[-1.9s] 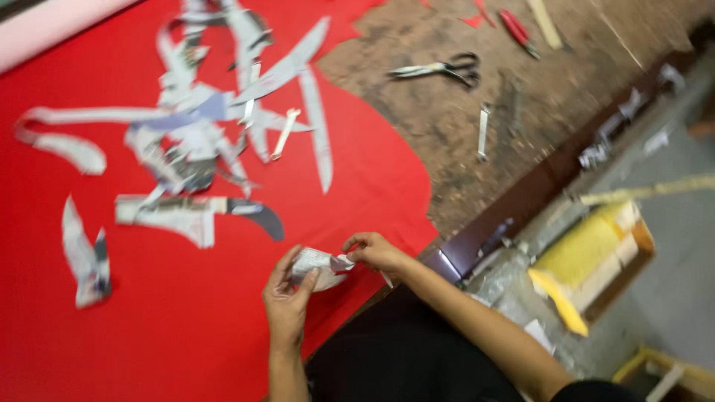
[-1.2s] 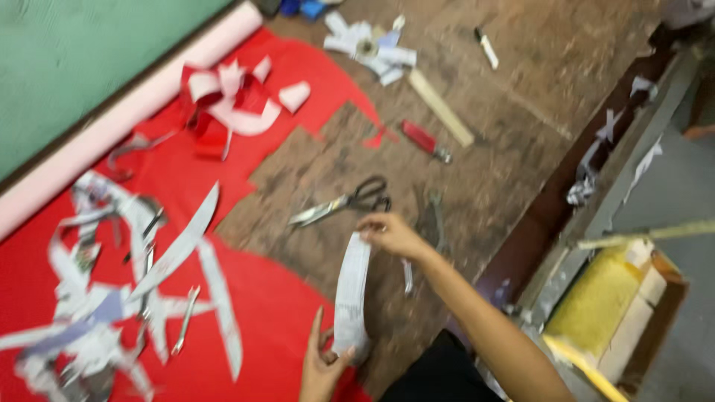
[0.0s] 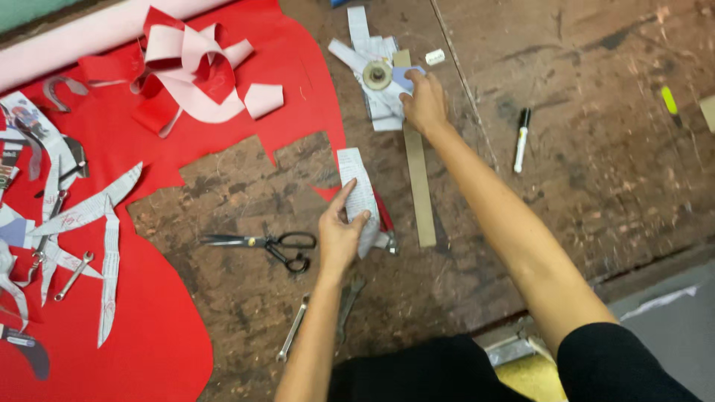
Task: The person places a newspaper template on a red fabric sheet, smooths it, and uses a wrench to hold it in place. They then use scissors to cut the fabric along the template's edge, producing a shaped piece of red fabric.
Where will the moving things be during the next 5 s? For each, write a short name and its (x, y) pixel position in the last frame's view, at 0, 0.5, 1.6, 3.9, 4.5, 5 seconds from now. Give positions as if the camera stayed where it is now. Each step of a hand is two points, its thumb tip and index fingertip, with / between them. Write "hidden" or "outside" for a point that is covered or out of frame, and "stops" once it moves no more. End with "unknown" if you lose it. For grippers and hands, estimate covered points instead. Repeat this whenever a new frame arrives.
short wide newspaper template: (359, 199) (367, 148) (397, 106) stops
left hand: (369, 214)/(355, 181) (378, 155)/(358, 123) (345, 146)/(324, 102) outside/(278, 400) outside outside
right hand: (396, 91)/(401, 68) (372, 78)/(367, 64) (404, 122)/(404, 103) unknown

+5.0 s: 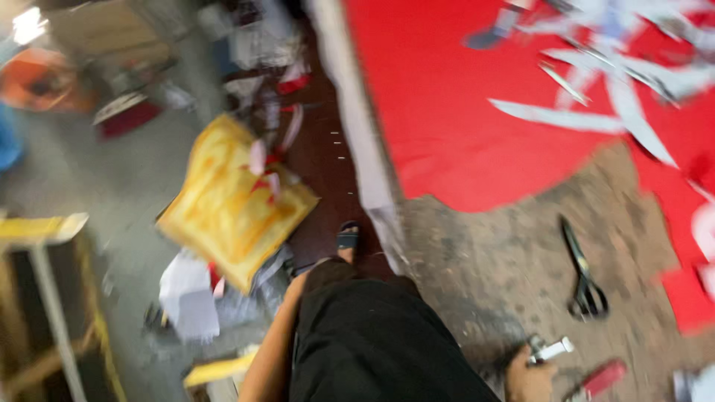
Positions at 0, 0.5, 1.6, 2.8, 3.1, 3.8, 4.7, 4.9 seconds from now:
long curved newspaper template with QR code: (499, 25) (499, 25) (499, 25) (467, 62) (467, 57) (487, 44) (489, 56) (492, 38)
left hand: (329, 266)/(327, 256) (345, 177)/(346, 158) (444, 89)/(456, 81) (442, 67)/(459, 46) (457, 44)/(473, 35) outside (425, 73)/(446, 57) (422, 78)/(442, 60)
right hand: (519, 330)/(545, 341) (490, 308)/(509, 305) (487, 155)/(513, 154) (498, 139)/(506, 147) (437, 70)/(438, 74) (421, 106)/(423, 115) (419, 132)/(433, 141) (401, 100)/(421, 105)

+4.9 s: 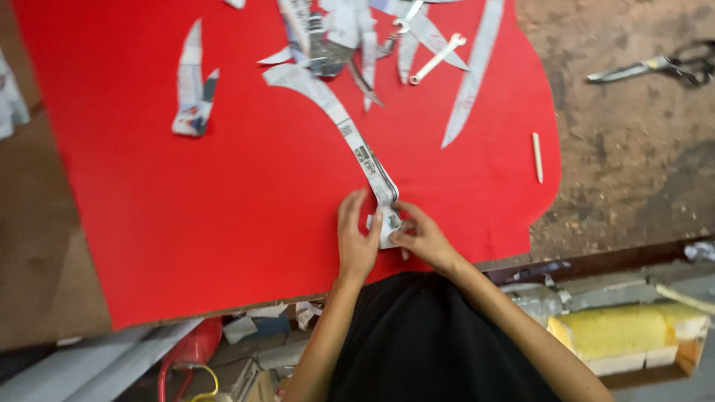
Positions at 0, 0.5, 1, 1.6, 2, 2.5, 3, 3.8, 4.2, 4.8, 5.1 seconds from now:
long curved newspaper template with red writing: (299, 28) (299, 28) (293, 6) (254, 71) (397, 167) (401, 185) (423, 194) (415, 185) stops
white marking pencil: (537, 157) (537, 157) (533, 158) (546, 143) (540, 148) stops
pile of newspaper templates: (369, 31) (369, 31) (369, 31) (369, 31) (369, 31) (369, 31) (369, 31) outside outside outside outside
small silver wrench: (437, 59) (437, 59) (437, 59) (437, 59) (437, 59) (437, 59) (437, 59) (437, 59) (437, 59) (437, 59) (404, 51)
left hand: (376, 215)/(359, 190) (319, 114)/(304, 91) (305, 39)/(282, 12) (274, 101)/(276, 98) (410, 212)/(412, 204) (430, 250)/(444, 237) (402, 202)/(407, 190) (482, 51)/(489, 16) outside (366, 14)/outside (402, 62)/(409, 27)
right hand: (393, 237)/(393, 207) (427, 204)/(436, 175) (527, 171)/(547, 165) (544, 152)/(553, 156) (519, 157)/(530, 152) (432, 206)/(425, 185) (451, 230)/(446, 204) (452, 222)/(446, 209) (449, 224)/(445, 215) stops

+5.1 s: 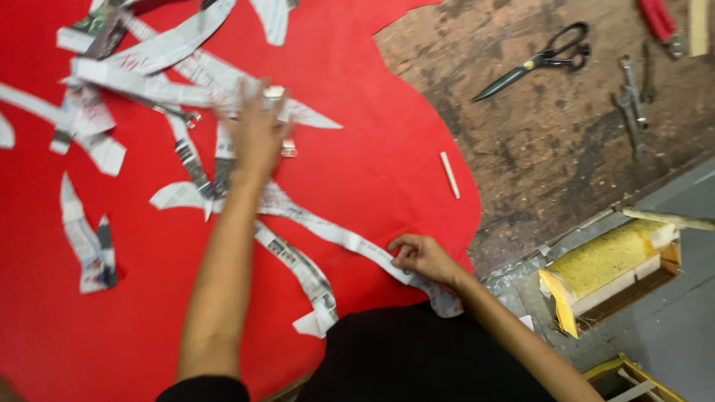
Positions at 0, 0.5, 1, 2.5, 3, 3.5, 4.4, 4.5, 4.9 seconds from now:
long curved newspaper template with red writing: (351, 240) (381, 254) (404, 193) (408, 187) (400, 168) (418, 189) (431, 214) stops
small silver wrench: (284, 125) (218, 130) stops
left hand: (292, 124)/(285, 89) (373, 234)/(376, 191) (423, 225)/(386, 196) unknown
right hand: (394, 262)/(390, 252) (427, 267)/(409, 253) (458, 160)/(457, 136) (431, 238)/(435, 241) (434, 228)/(441, 225) (452, 244)/(462, 218) (443, 271)/(440, 241) stops

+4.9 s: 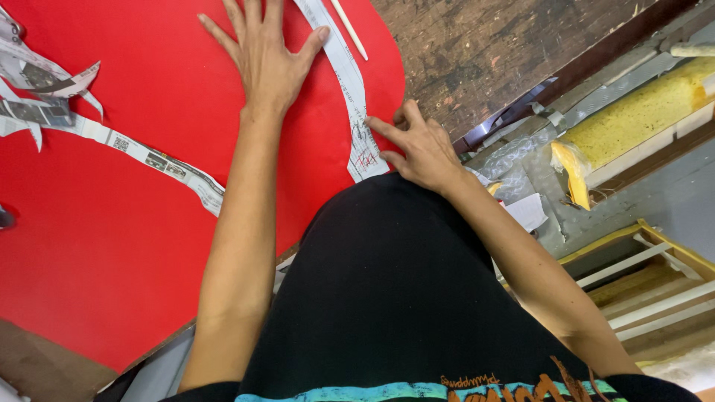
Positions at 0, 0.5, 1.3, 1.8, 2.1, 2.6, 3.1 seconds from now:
long curved newspaper template with red writing: (349, 74) (349, 74) (343, 55) (338, 48) (328, 35) outside (303, 0)
white marking pencil: (350, 29) (350, 29) (355, 4) outside stops
left hand: (328, 36)/outside (362, 89)/(323, 21) (364, 77)/(323, 7) (349, 61)/(315, 1) outside outside outside
right hand: (383, 159)/(369, 122) (402, 67)/(403, 37) (368, 38)/(374, 2) (357, 108)/(356, 63) (355, 113)/(356, 68) (355, 121)/(353, 80) (356, 123)/(353, 81)

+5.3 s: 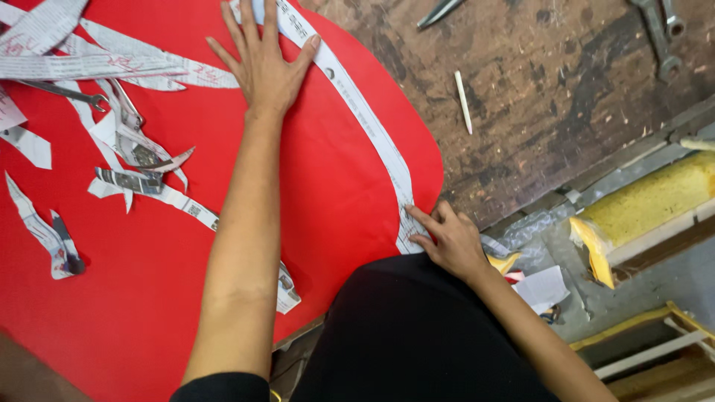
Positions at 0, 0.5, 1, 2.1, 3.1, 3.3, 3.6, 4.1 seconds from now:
long curved newspaper template with red writing: (357, 107) (369, 125) (360, 111) (347, 103) stops
shiny silver combination wrench: (670, 16) (670, 16) (670, 16) hidden (330, 36) (289, 21) (294, 28) (303, 35)

